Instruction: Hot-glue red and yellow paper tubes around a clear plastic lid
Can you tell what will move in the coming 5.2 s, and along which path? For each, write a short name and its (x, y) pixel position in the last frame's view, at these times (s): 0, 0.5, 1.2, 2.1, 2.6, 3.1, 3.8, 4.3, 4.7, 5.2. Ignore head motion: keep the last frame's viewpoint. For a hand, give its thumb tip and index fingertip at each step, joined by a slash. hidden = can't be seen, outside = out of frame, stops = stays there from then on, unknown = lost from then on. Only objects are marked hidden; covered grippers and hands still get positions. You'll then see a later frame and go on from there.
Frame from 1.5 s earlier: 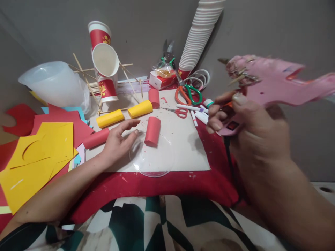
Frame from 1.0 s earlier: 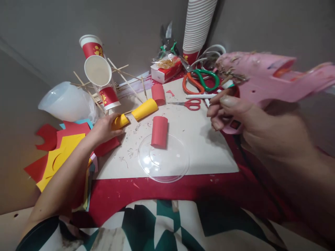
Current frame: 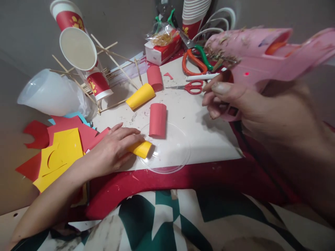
pink hot glue gun: (255, 61) (238, 71) (224, 80) (201, 97) (201, 97) (202, 96) (204, 95) (204, 95) (198, 98) (197, 102)
yellow paper tube: (137, 146) (139, 143) (138, 142) (138, 141) (138, 141) (130, 140) (129, 136) (134, 132) (131, 135) (135, 139)
left hand: (131, 151)/(145, 142) (132, 147)/(146, 139) (134, 148)/(145, 142) (132, 143)/(143, 138) (135, 144)/(144, 134) (147, 188)/(154, 176) (131, 151)/(139, 144) (137, 148)/(146, 141) (137, 151)/(145, 141) (141, 153)/(149, 144)
right hand: (209, 86)/(209, 98) (200, 94)/(204, 102) (191, 101)/(197, 103) (176, 109)/(185, 114) (176, 110)/(185, 114) (177, 109)/(183, 116) (178, 108)/(182, 117) (178, 109)/(181, 118) (173, 114)/(177, 120) unknown

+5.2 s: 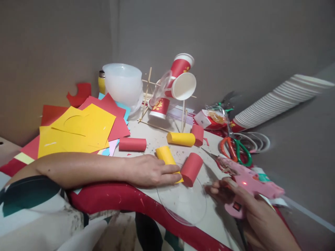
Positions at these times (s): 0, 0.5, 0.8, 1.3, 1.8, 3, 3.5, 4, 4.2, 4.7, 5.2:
pink hot glue gun: (256, 181) (246, 182) (249, 179) (260, 180) (264, 181) (259, 180) (260, 180) (257, 180) (256, 180) stops
yellow paper tube: (169, 163) (169, 163) (172, 160) (177, 159) (178, 159) (179, 158) (178, 156) stops
left hand: (168, 179)/(177, 177) (166, 178)/(172, 178) (169, 176)/(175, 176) (169, 175)/(177, 173) (167, 175)/(178, 172) (167, 172)/(182, 171) (167, 172)/(182, 169) (169, 173)/(177, 169) (168, 172)/(176, 169) (168, 175)/(177, 170) (168, 173)/(176, 170)

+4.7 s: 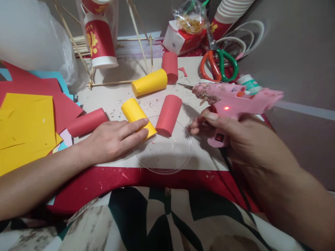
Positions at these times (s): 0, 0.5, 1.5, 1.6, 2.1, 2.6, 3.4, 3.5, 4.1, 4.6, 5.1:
pink hot glue gun: (233, 102) (232, 103) (222, 108) (221, 108) (223, 114) stops
yellow paper tube: (150, 82) (150, 82) (150, 82) (150, 82) (150, 82) (147, 86) (199, 148) (198, 147) (191, 142) stops
left hand: (138, 144)/(145, 133) (136, 141)/(145, 133) (131, 138)/(145, 132) (131, 138)/(144, 133) (132, 139)/(146, 133) stops
right hand: (199, 112)/(199, 119) (199, 113)/(198, 123) (209, 118)/(228, 117) (208, 120)/(226, 118) (195, 109)/(196, 90) (147, 94)/(142, 83) (195, 161)/(185, 138) (194, 159)/(185, 137) (189, 152)/(179, 131) (189, 151)/(185, 138) (189, 151)/(184, 137)

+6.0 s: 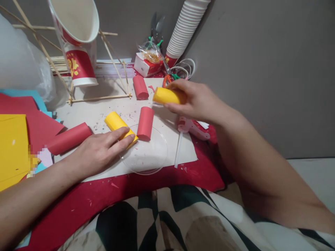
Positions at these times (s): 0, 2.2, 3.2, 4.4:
pink hot glue gun: (192, 128) (179, 141) (171, 142) (170, 143)
yellow paper tube: (120, 128) (107, 140) (112, 146) (112, 146)
yellow paper tube: (169, 96) (163, 110) stops
left hand: (120, 147)/(132, 137) (107, 118)/(120, 123) (114, 124)/(124, 128) (115, 122)/(125, 128)
right hand: (165, 105)/(163, 93) (155, 153)/(141, 136) (149, 157)/(135, 135) (149, 157)/(135, 140)

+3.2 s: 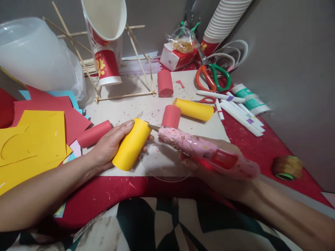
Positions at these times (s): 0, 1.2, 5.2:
pink hot glue gun: (205, 150) (203, 152) (258, 141)
yellow paper tube: (132, 144) (132, 144) (123, 136)
left hand: (135, 122)/(146, 127) (136, 121)/(147, 127) (129, 112)/(136, 114)
right hand: (173, 162)/(158, 136) (172, 162)/(157, 141) (236, 148)/(240, 143)

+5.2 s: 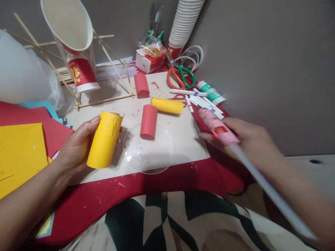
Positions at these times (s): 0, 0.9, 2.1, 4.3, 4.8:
pink hot glue gun: (217, 128) (209, 129) stops
yellow paper tube: (105, 140) (113, 132) (116, 138) (133, 131) (127, 129)
left hand: (107, 116)/(116, 118) (119, 146)/(126, 123) (115, 154)/(128, 148) (127, 150)/(143, 135) (140, 169)/(145, 135)
right hand: (204, 136)/(207, 131) (169, 152)/(173, 160) (169, 152)/(175, 159) (172, 151)/(169, 156) (172, 150)/(168, 156)

